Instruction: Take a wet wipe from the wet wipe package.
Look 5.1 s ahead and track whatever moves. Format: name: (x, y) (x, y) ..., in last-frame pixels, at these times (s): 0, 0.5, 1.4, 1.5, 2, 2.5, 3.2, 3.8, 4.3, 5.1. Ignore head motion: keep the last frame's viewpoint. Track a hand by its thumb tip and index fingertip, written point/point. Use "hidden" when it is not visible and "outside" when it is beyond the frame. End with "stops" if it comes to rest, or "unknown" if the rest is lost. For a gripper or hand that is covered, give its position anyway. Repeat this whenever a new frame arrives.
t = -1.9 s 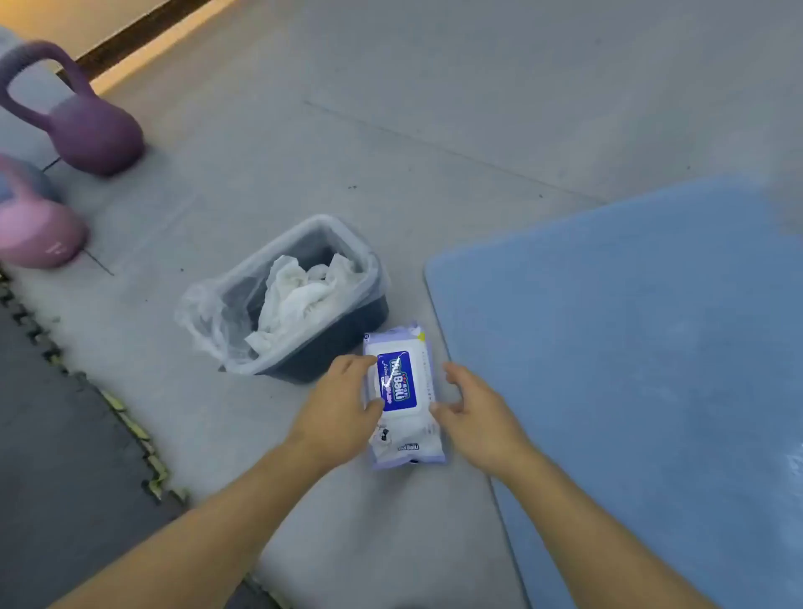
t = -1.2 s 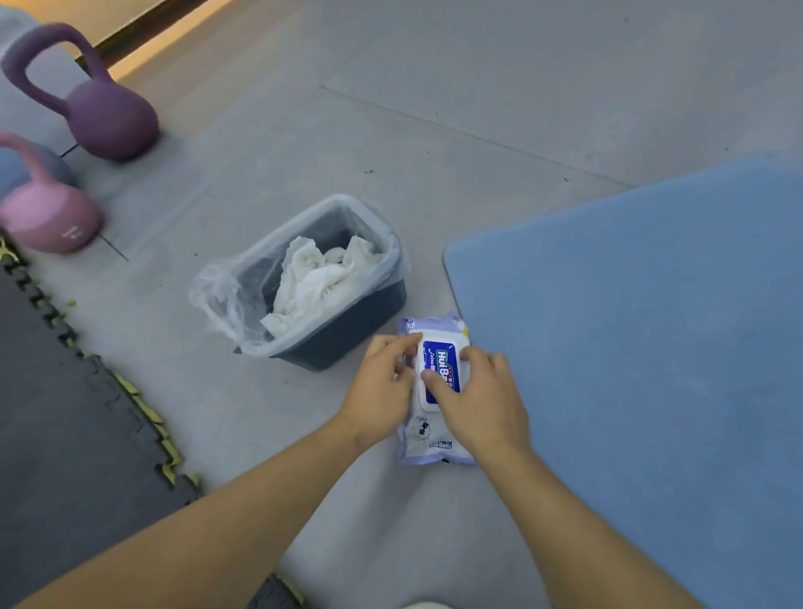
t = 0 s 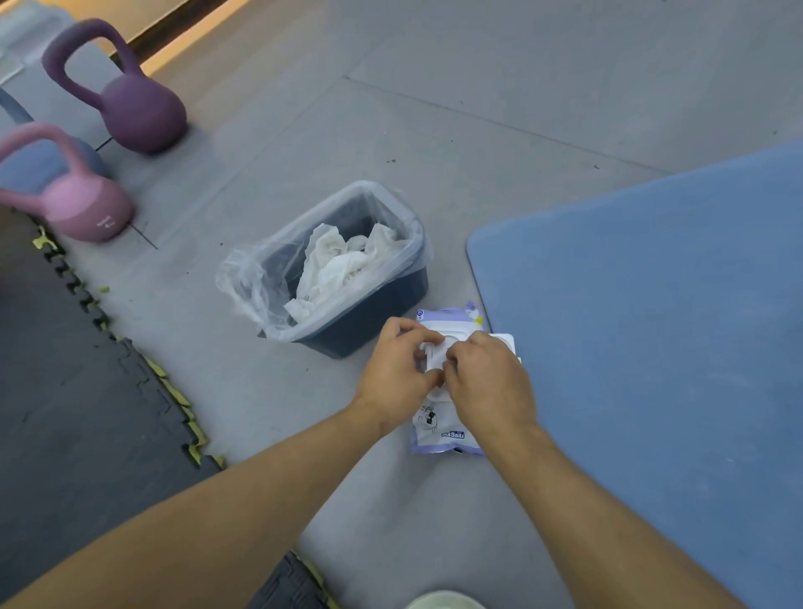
white wet wipe: hidden hidden hidden hidden (451, 355) (457, 353) (461, 347) (496, 320) (560, 378) (490, 398)
left hand: (442, 370)/(443, 341) (438, 369)/(441, 344) (424, 375)/(435, 344) (429, 375)/(436, 343) (457, 378)/(451, 336) (454, 353)/(455, 352) (446, 358)/(451, 329) (463, 366)/(460, 335) (457, 353)/(466, 350) (451, 359)/(460, 353)
right hand: (460, 356)/(455, 358) (449, 363)/(445, 358) (454, 349)/(446, 345) (453, 351)/(448, 350) (463, 357)/(462, 357) (467, 353)/(462, 355) (471, 342)/(472, 350) (526, 306)/(523, 308) (583, 352)/(576, 342) (475, 354)/(462, 347)

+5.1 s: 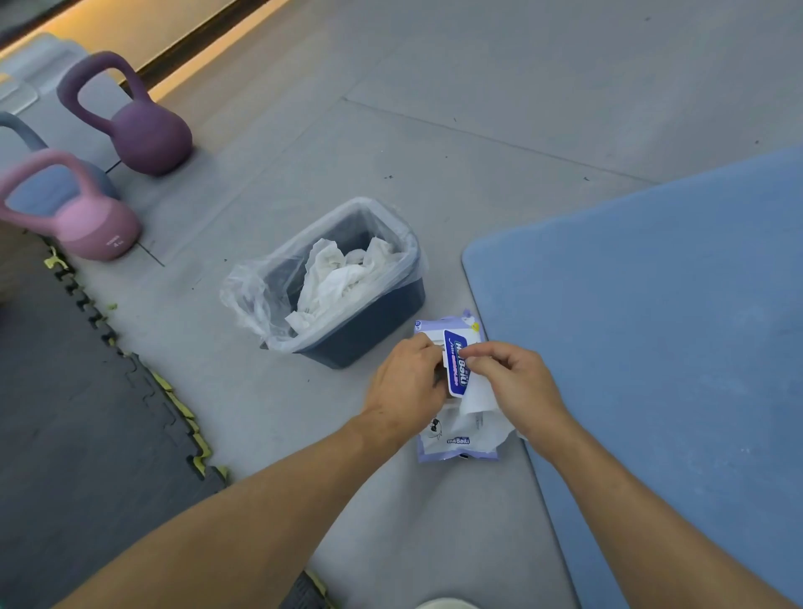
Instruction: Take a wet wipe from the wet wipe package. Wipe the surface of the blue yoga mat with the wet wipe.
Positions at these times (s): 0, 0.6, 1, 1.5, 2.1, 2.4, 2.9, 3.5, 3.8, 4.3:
white and purple wet wipe package: (455, 388) (455, 389) (460, 357) stops
white wet wipe: (486, 404) (501, 441) (551, 392) outside outside outside outside outside outside outside
left hand: (448, 368)/(456, 362) (440, 367)/(417, 365) (493, 358)/(489, 357) outside outside outside outside outside (788, 540)/outside (761, 500)/(776, 447)
right hand: (470, 362)/(457, 356) (482, 392)/(449, 361) (567, 366)/(561, 344) outside outside outside outside outside outside outside

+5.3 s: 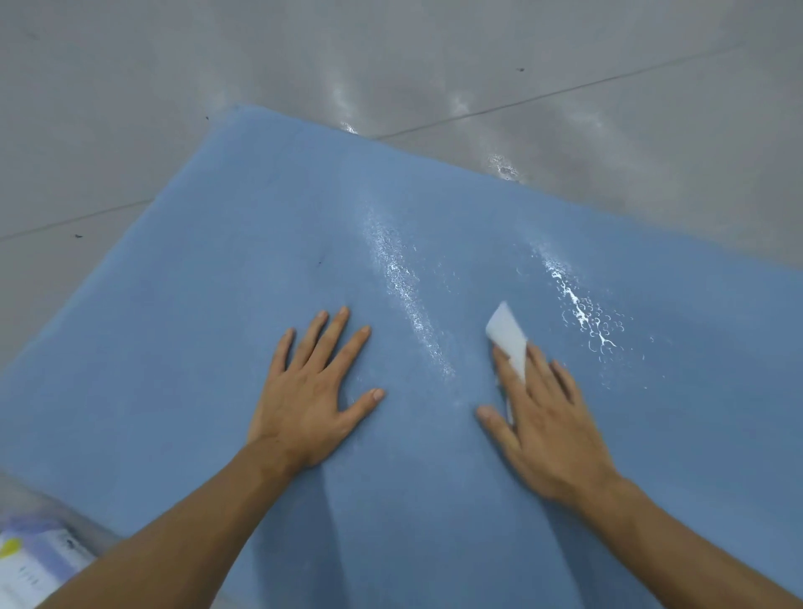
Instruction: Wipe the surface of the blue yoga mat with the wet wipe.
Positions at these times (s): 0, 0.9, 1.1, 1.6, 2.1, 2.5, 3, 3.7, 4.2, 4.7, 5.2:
white wet wipe: (511, 345) (566, 277) (454, 378) (620, 291) (451, 444) (569, 357) (545, 424) (455, 488) (530, 367) (586, 394) (506, 305)
left hand: (375, 385)/(361, 326) (368, 379)/(362, 325) (367, 379)/(361, 325) (366, 380)/(361, 327) (367, 380)/(362, 329) (381, 399)/(379, 347) (381, 434)/(379, 379) (382, 442)/(376, 383) (387, 438)/(382, 379) (397, 418)/(392, 357) (412, 387)/(405, 326)
right hand: (486, 405)/(502, 347) (526, 326)/(549, 291) (446, 451)/(444, 386) (588, 328)/(610, 298) (461, 526)/(452, 456) (536, 424)/(556, 371) (531, 486)/(538, 428) (475, 572)/(461, 498) (497, 439)/(515, 376) (563, 441)/(581, 387) (484, 364)/(498, 314)

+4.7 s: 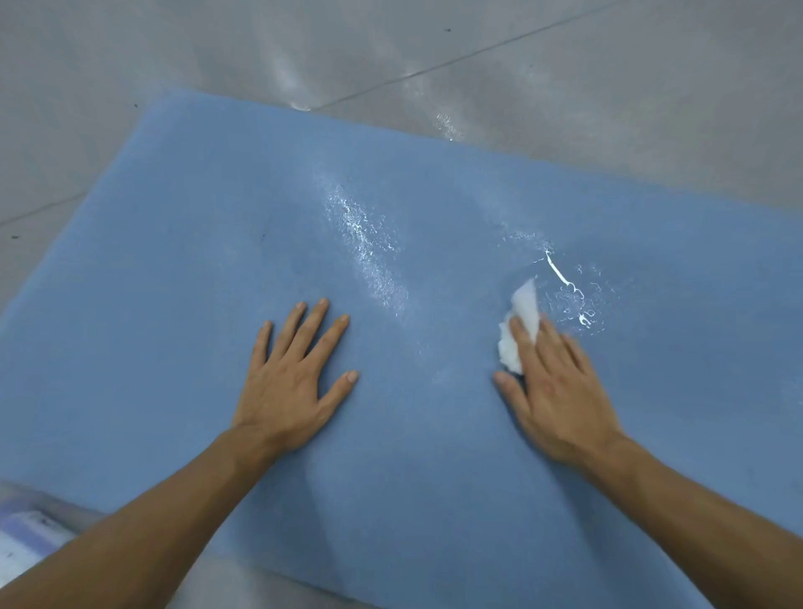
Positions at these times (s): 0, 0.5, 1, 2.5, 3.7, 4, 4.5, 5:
white wet wipe: (519, 326) (439, 254) (593, 266) (442, 220) (472, 263) (534, 185) (535, 229) (522, 266)
left hand: (348, 370)/(339, 317) (360, 341)/(349, 286) (380, 276)/(376, 233) (378, 268)/(378, 229) (379, 269)/(383, 234) (395, 261)/(394, 218) (461, 247)/(466, 215) (459, 249)/(464, 215)
right hand: (502, 370)/(516, 322) (422, 309)/(436, 265) (558, 291)/(593, 270) (462, 262)/(446, 229) (494, 300)/(472, 264) (533, 231)/(525, 199) (549, 278)/(534, 231) (540, 318)/(513, 275)

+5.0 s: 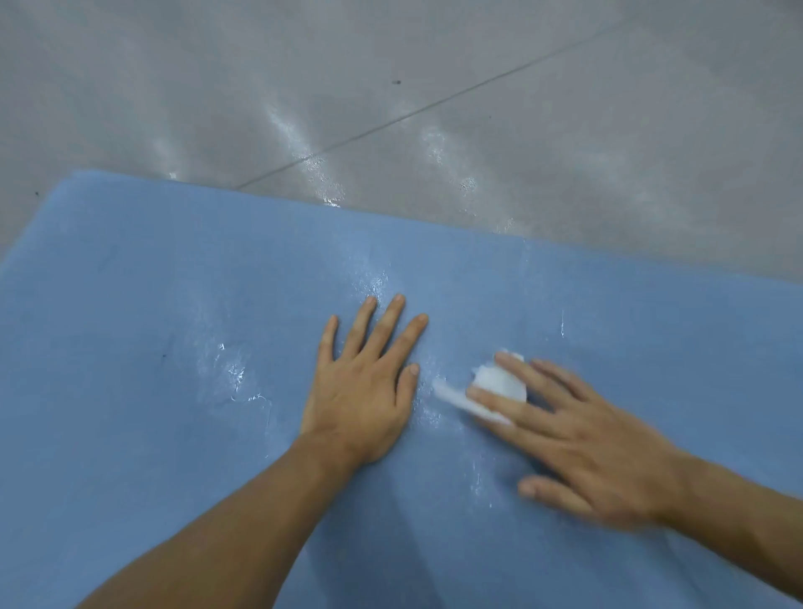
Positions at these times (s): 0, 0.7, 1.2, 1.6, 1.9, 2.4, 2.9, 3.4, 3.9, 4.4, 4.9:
white wet wipe: (486, 389) (561, 255) (579, 386) (589, 260) (489, 398) (503, 249) (441, 332) (318, 351) (300, 331) (221, 302) (223, 298)
left hand: (408, 361)/(416, 313) (425, 368)/(419, 313) (434, 372)/(421, 312) (429, 372)/(418, 312) (412, 360)/(414, 310) (417, 362)/(405, 302) (393, 355)/(395, 354) (218, 358)/(240, 312) (337, 388)/(331, 324) (226, 328)/(214, 283) (223, 322)/(224, 278)
right hand: (511, 471)/(476, 400) (562, 315)/(553, 252) (612, 458)/(582, 391) (593, 326)/(586, 266) (521, 478)/(494, 415) (504, 307)/(507, 253) (495, 345)/(489, 324) (417, 338)/(441, 290) (419, 340)/(446, 294) (412, 337)/(439, 291) (388, 275)/(403, 243)

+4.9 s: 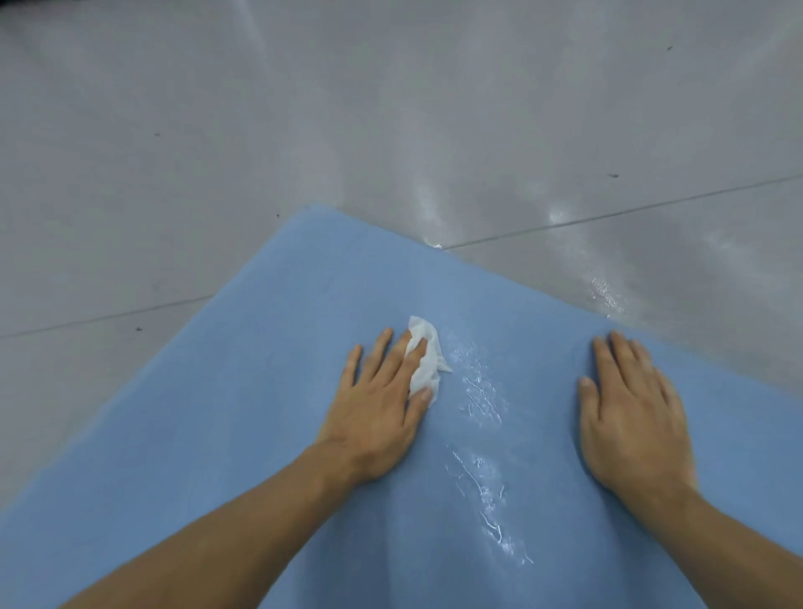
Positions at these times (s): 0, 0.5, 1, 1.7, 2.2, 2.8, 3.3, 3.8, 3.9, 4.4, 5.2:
white wet wipe: (425, 358) (522, 316) (427, 262) (336, 256) (356, 282) (420, 260) (324, 220) (369, 267) (304, 244) (376, 335) (272, 298)
left hand: (426, 384)/(425, 337) (507, 340)/(523, 306) (425, 301)/(427, 266) (344, 277)/(338, 258) (360, 316)/(357, 279) (414, 296)/(424, 256) (330, 248)/(328, 221) (357, 284)/(369, 257) (303, 263)/(304, 241) (376, 384)/(391, 332) (282, 340)/(281, 300)
right hand: (593, 382)/(606, 348) (594, 383)/(606, 347) (592, 381)/(602, 344) (593, 378)/(603, 340) (546, 371)/(560, 343) (446, 356)/(483, 322) (444, 356)/(480, 318) stops

